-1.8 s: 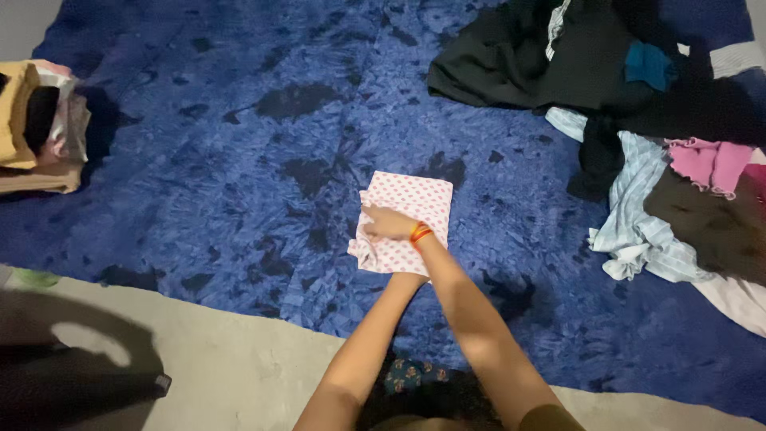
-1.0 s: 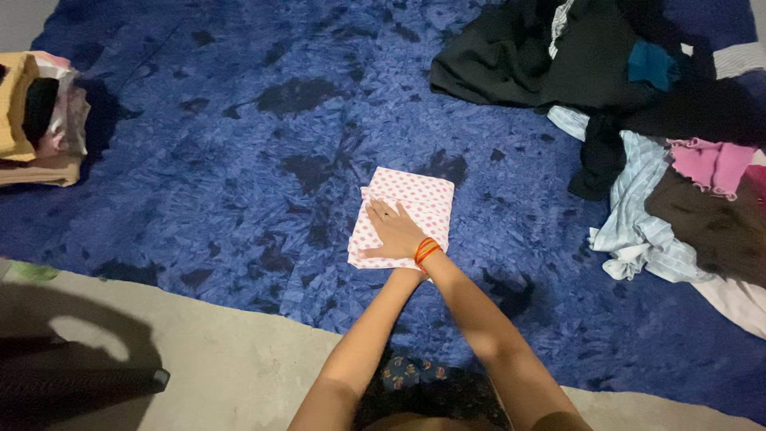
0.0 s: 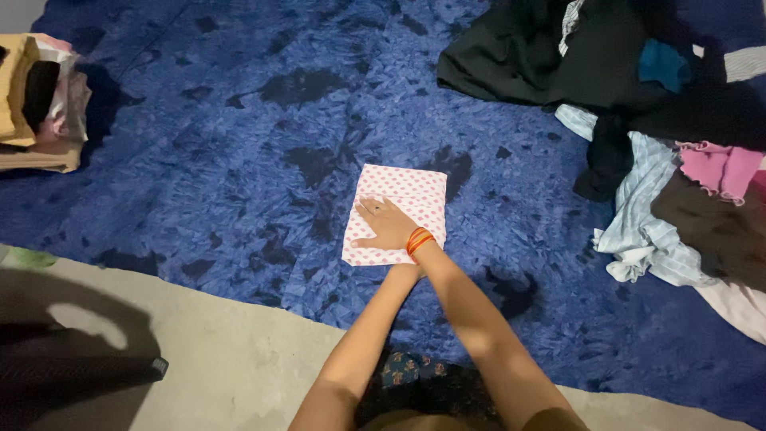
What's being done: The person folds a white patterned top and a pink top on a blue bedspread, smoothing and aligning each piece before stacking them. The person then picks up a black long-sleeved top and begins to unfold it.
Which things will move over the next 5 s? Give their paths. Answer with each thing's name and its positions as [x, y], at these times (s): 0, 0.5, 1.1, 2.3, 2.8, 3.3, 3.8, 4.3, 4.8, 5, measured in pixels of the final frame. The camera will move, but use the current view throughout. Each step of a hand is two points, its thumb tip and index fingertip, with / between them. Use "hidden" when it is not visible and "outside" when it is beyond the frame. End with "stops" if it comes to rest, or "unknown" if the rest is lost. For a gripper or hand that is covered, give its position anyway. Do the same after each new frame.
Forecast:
white top with pink pattern: [397, 215] [397, 215] [398, 215] [399, 213] [394, 196] [414, 201] [418, 222] stops
left hand: [439, 247]/[433, 232] [434, 277]/[421, 273] [412, 200]/[413, 178] [398, 211]/[382, 187] [385, 201]/[387, 184] [378, 207]/[393, 174] [413, 223]/[432, 206] [456, 247]/[484, 245] [456, 222]/[460, 219] [422, 193]/[403, 174]
right hand: [354, 247]/[359, 203] [356, 247]/[355, 206] [441, 183]/[435, 169] [456, 210]/[431, 205] [402, 198]/[406, 183] [381, 215]/[391, 183] [392, 224]/[395, 202] [425, 201]/[425, 181] [480, 192]/[480, 178] [450, 210]/[455, 188]

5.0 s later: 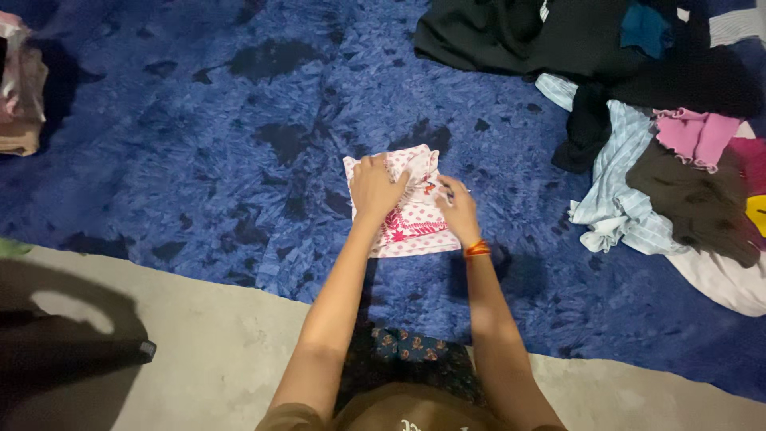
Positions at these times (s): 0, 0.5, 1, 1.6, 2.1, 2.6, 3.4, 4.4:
white top with pink pattern: [402, 202] [402, 208] [403, 208] [403, 208] [404, 210] [405, 209] [410, 204] [427, 200]
left hand: [408, 178]/[389, 160] [378, 171]/[377, 164] [328, 167]/[328, 160] [398, 182]/[400, 160] [350, 194]/[335, 184] [384, 200]/[388, 178] [388, 163]/[369, 150] [396, 175]/[380, 163]
right hand: [437, 196]/[442, 173] [426, 183]/[427, 183] [468, 157]/[465, 157] [389, 189]/[387, 177] [415, 189]/[417, 169] [399, 205]/[395, 189] [494, 193]/[477, 192] [478, 181]/[487, 160]

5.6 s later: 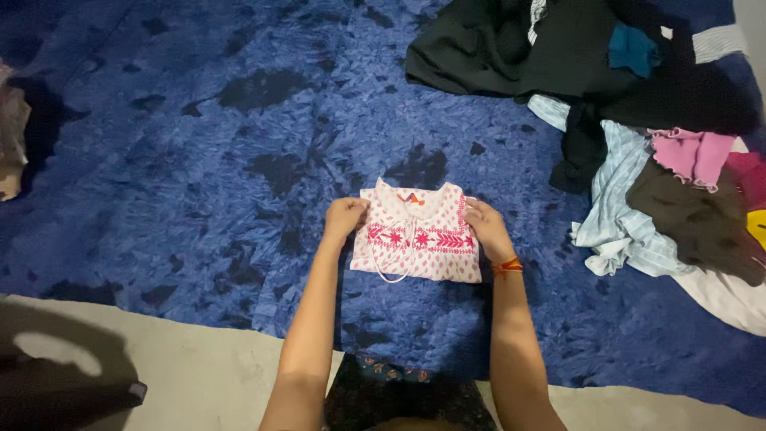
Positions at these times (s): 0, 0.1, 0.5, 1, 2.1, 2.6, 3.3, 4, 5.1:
left hand: [362, 203]/[367, 202] [364, 203]/[369, 204] [368, 204]/[370, 208] [369, 209]/[380, 203] [370, 212]/[369, 219] [366, 211]/[365, 216] [358, 215]/[365, 219] [370, 207]/[370, 212] [373, 211]/[378, 200]
right hand: [466, 211]/[462, 201] [471, 211]/[462, 204] [465, 210]/[451, 203] [459, 214]/[447, 204] [459, 216]/[443, 203] [463, 217]/[465, 196] [464, 213]/[464, 190] [396, 223]/[389, 195] [398, 214]/[401, 205]

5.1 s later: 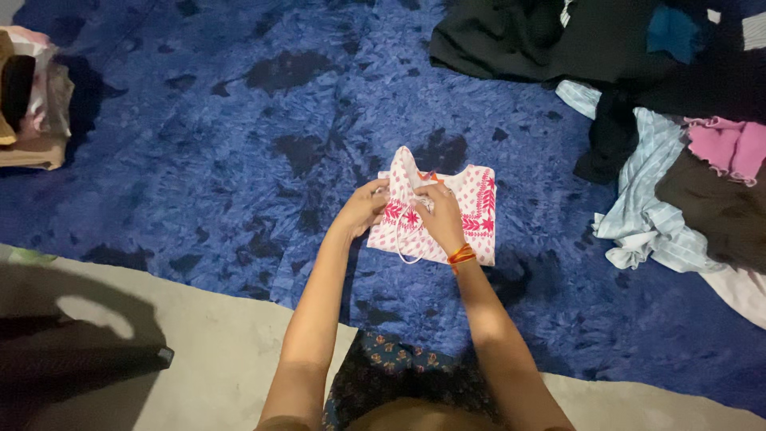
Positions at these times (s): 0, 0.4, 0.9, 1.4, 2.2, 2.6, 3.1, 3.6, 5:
left hand: [388, 198]/[393, 187] [391, 196]/[392, 191] [376, 190]/[377, 182] [376, 209]/[382, 201] [375, 215]/[375, 207] [370, 221]/[367, 219] [373, 224]/[378, 227] [370, 226]/[370, 223] [404, 216]/[395, 192]
right hand: [413, 203]/[417, 193] [417, 197]/[423, 193] [418, 193]/[421, 191] [406, 191]/[408, 179] [397, 192]/[404, 187] [395, 197]/[402, 193] [398, 195]/[404, 193] [397, 198]/[401, 193] [431, 206]/[426, 188]

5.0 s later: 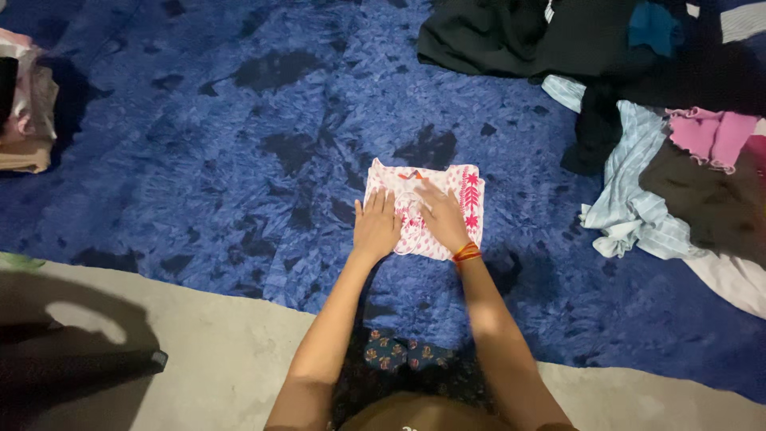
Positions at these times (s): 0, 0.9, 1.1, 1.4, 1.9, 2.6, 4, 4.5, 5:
left hand: [398, 216]/[388, 192] [461, 212]/[462, 184] [460, 212]/[461, 185] [459, 212]/[456, 185] [448, 213]/[439, 190] [445, 210]/[451, 192] [400, 209]/[382, 183] [404, 209]/[397, 189] [438, 230]/[427, 203]
right hand: [424, 205]/[419, 188] [478, 195]/[473, 189] [476, 194]/[473, 186] [471, 195]/[470, 187] [471, 198]/[474, 183] [473, 199]/[476, 189] [446, 198]/[476, 176] [452, 196]/[472, 176] [428, 199]/[425, 177]

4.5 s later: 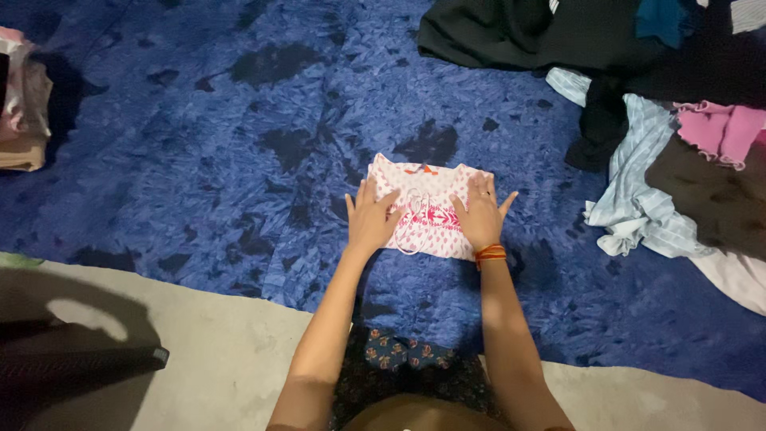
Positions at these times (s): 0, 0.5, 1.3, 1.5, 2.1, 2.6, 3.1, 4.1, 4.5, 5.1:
white top with pink pattern: [429, 210] [427, 206] [425, 211] [425, 211] [425, 211] [425, 211] [425, 211] [338, 196] [215, 183] [98, 180]
left hand: [404, 213]/[396, 193] [439, 235]/[427, 207] [417, 209]/[413, 187] [416, 206]/[409, 187] [414, 205]/[408, 184] [414, 204]/[408, 185] [356, 193]/[347, 185] [296, 212]/[289, 189] [178, 217]/[157, 197] [88, 218]/[64, 223]
right hand: [452, 199]/[473, 178] [429, 203]/[425, 180] [420, 215]/[423, 187] [420, 213]/[425, 185] [416, 213]/[418, 185] [418, 211]/[423, 183] [491, 205]/[510, 191] [374, 204]/[379, 167] [251, 175]/[241, 127] [136, 143]/[91, 100]

